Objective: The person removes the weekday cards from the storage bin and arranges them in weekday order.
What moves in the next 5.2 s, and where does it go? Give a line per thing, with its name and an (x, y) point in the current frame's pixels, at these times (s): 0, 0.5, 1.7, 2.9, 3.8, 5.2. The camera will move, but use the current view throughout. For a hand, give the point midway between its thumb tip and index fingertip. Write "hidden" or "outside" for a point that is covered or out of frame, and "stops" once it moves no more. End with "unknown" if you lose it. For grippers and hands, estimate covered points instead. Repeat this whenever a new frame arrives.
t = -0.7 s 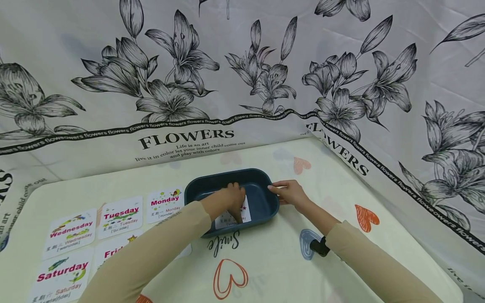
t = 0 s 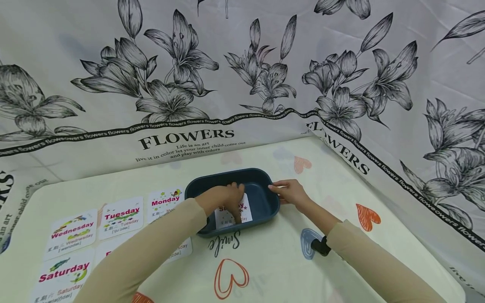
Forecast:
white Sunday card: (233, 211) (237, 211) (225, 214) (213, 199) (165, 223) (176, 294)
left hand: (237, 208) (238, 212) (234, 212) (223, 198) (176, 222) (193, 294)

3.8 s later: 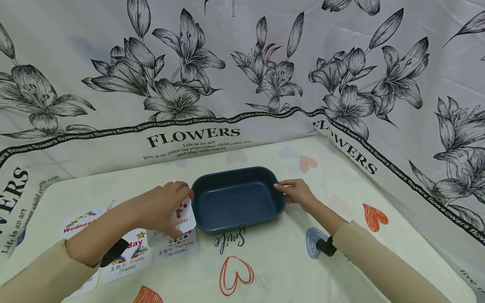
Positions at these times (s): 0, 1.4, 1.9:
white Sunday card: (171, 220) (182, 289) (183, 290)
left hand: (183, 219) (199, 290) (203, 293)

